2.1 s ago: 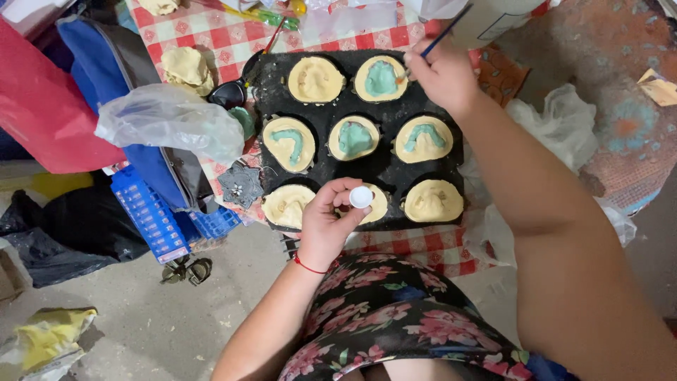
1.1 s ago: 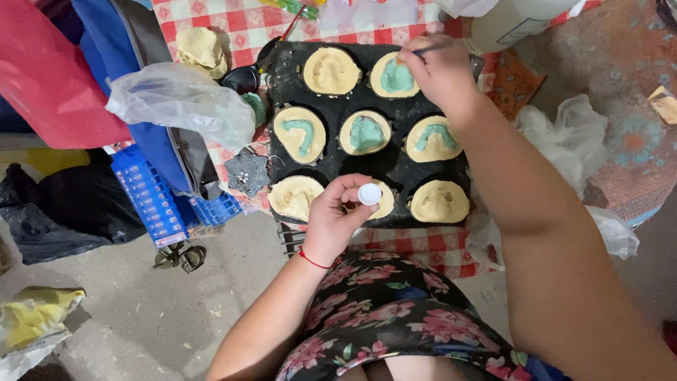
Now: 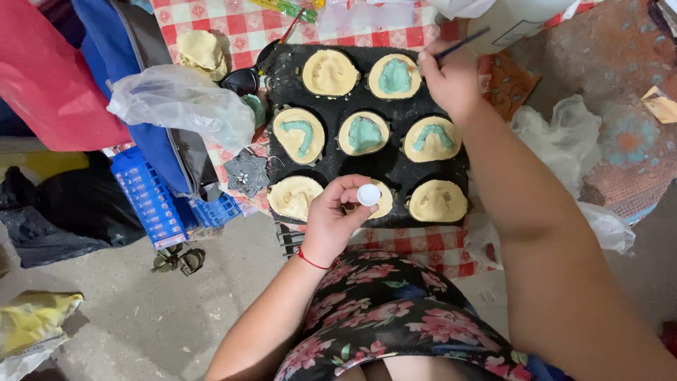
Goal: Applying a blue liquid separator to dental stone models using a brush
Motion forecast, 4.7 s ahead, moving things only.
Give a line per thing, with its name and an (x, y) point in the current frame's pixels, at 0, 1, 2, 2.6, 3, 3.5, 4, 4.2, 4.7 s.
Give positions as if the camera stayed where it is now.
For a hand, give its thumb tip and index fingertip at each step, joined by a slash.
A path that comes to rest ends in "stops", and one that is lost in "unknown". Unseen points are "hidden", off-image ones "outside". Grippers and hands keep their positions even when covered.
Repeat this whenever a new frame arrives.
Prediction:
blue-handled paintbrush: (450, 50) (418, 53) (427, 44) (412, 35) (391, 20) (417, 27) (446, 63) (433, 43) (411, 17)
left hand: (375, 206)/(368, 185) (374, 207)/(367, 187) (373, 211)/(365, 190) (372, 212)/(364, 191) (369, 212)/(360, 192) (370, 214)/(361, 193) (377, 215)/(369, 193) (374, 216)/(366, 195) (368, 216)/(359, 196)
right hand: (423, 52)/(425, 67) (397, 66)/(396, 73) (410, 52)/(419, 81) (385, 49)/(384, 53) (379, 33)/(388, 52) (394, 35)/(397, 47) (423, 63)/(422, 71) (419, 51)/(431, 71) (396, 24)/(413, 35)

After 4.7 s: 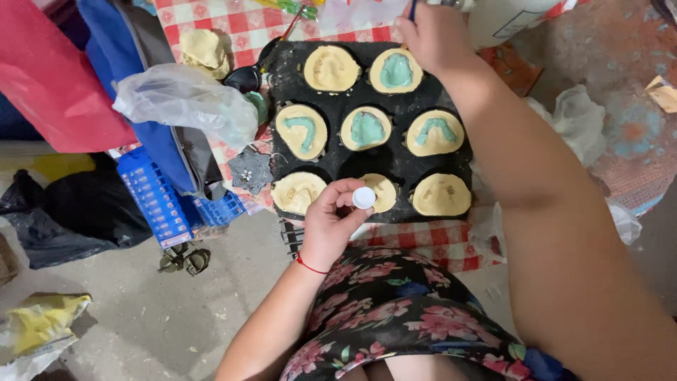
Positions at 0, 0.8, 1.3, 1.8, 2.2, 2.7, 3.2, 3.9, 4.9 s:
blue-handled paintbrush: (413, 11) (399, 23) (406, 68) (433, 44) (439, 39) (458, 78) (479, 152) (420, 348) (544, 208)
small white bottle cap: (364, 198) (369, 196) (367, 197) (370, 198) (367, 197) (368, 197) (361, 199) (309, 284) (324, 327)
left hand: (372, 209)/(363, 189) (376, 207)/(368, 188) (373, 209)/(365, 189) (377, 210)/(370, 188) (376, 211)/(368, 189) (377, 210)/(369, 189) (373, 213)/(360, 185) (319, 296)/(306, 274) (332, 338)/(321, 318)
right hand: (398, 18)/(415, 29) (378, 36)/(384, 41) (385, 73)/(380, 80) (406, 47)/(413, 55) (420, 50)/(416, 70) (430, 76)/(426, 80) (432, 140)/(433, 135) (386, 338)/(380, 331) (569, 175)/(565, 143)

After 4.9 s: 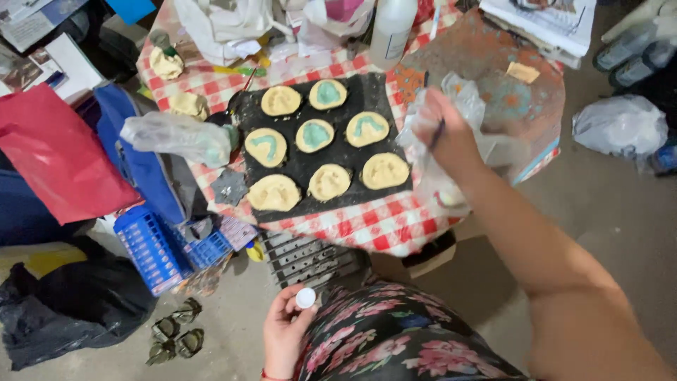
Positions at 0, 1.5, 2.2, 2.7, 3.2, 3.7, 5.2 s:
blue-handled paintbrush: (437, 135) (390, 201) (446, 265) (428, 296) (437, 243) (454, 199) (431, 186)
small white bottle cap: (306, 298) (321, 295) (329, 266) (353, 264) (361, 256) (361, 240) (386, 235)
translucent plastic bottle: (392, 30) (363, 203) stops
left hand: (315, 307)/(302, 290) (334, 305)/(319, 282) (340, 278)/(327, 255) (363, 277)/(351, 250) (369, 267)/(356, 245) (372, 251)/(358, 230) (385, 247)/(389, 225)
right hand: (435, 102)/(429, 89) (355, 226)/(372, 177) (422, 261)/(421, 246) (394, 297)/(380, 285) (408, 243)/(399, 245) (437, 200)/(427, 199) (423, 185)/(413, 181)

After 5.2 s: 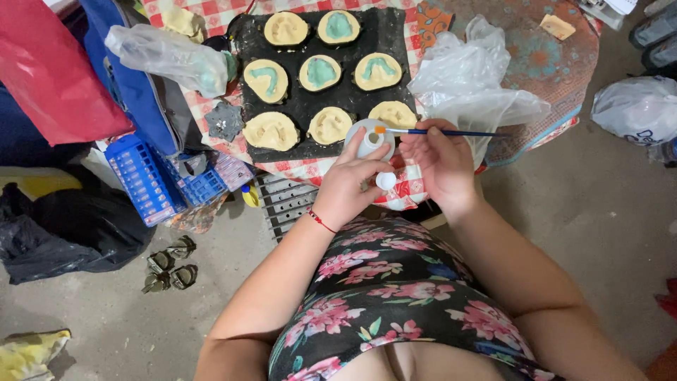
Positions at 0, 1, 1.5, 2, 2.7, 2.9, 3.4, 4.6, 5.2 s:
blue-handled paintbrush: (441, 132) (476, 133) (444, 225) (445, 224) (463, 149) (442, 146) (461, 142) (458, 234) (440, 237)
small white bottle cap: (386, 180) (384, 182) (380, 193) (377, 194) (373, 184) (389, 189) (388, 189) (386, 203) (380, 198)
left hand: (383, 193)/(391, 170) (383, 195)/(389, 171) (387, 206)/(380, 180) (384, 201)/(378, 181) (381, 190)/(370, 176) (391, 197)/(389, 178) (390, 201)/(388, 178) (396, 216)/(388, 193) (388, 200)/(381, 190)
right hand: (432, 130)/(422, 126) (451, 130)/(440, 133) (409, 217)/(400, 210) (414, 211)/(406, 206) (450, 143)/(438, 143) (421, 140)/(413, 138) (436, 135)/(424, 133) (424, 223)/(414, 211) (412, 224)/(409, 214)

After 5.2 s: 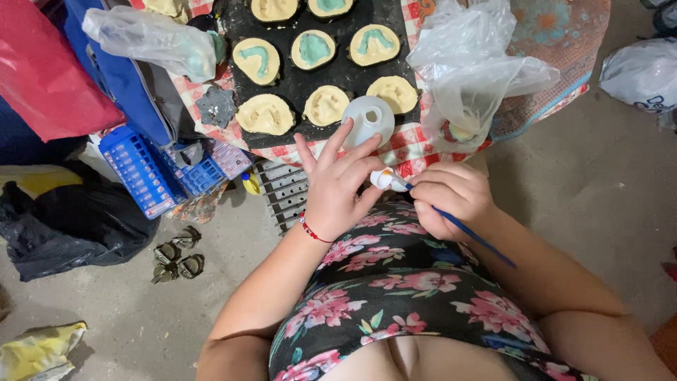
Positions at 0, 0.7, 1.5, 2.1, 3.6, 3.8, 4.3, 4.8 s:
blue-handled paintbrush: (445, 216) (462, 127) (454, 113) (473, 197) (474, 140) (439, 135) (468, 112) (473, 109)
right hand: (416, 203)/(413, 193) (445, 120)/(431, 118) (431, 106)/(418, 111) (440, 191)/(428, 182) (459, 130)/(443, 128) (417, 125)/(407, 119) (440, 101)/(422, 109) (448, 101)/(433, 115)

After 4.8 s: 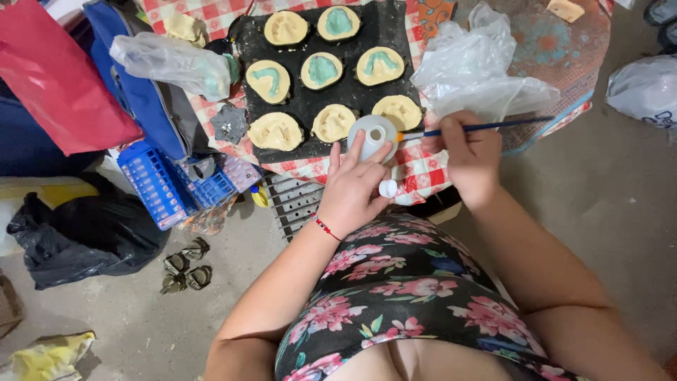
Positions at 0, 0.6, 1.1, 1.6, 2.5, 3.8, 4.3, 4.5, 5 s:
blue-handled paintbrush: (473, 127) (398, 131) (394, 132) (394, 131) (396, 131) outside (340, 134) (297, 203) (200, 360)
small white bottle cap: (388, 188) hidden hidden hidden hidden outside hidden hidden hidden
translucent plastic bottle: (372, 139) (376, 139) (379, 135) (381, 137) (381, 136) outside outside hidden hidden
left hand: (391, 200)/(385, 181) (358, 147)/(368, 122) (378, 143)/(364, 125) (377, 147)/(374, 121) (385, 147)/(389, 117) (299, 242)/(291, 270) (304, 283)/(310, 294) (285, 295)/(273, 289) outside
right hand: (448, 120)/(434, 132) (364, 168)/(388, 122) (367, 168)/(387, 124) (361, 168)/(385, 123) (364, 167)/(386, 121) outside outside outside (198, 372)/(193, 367)

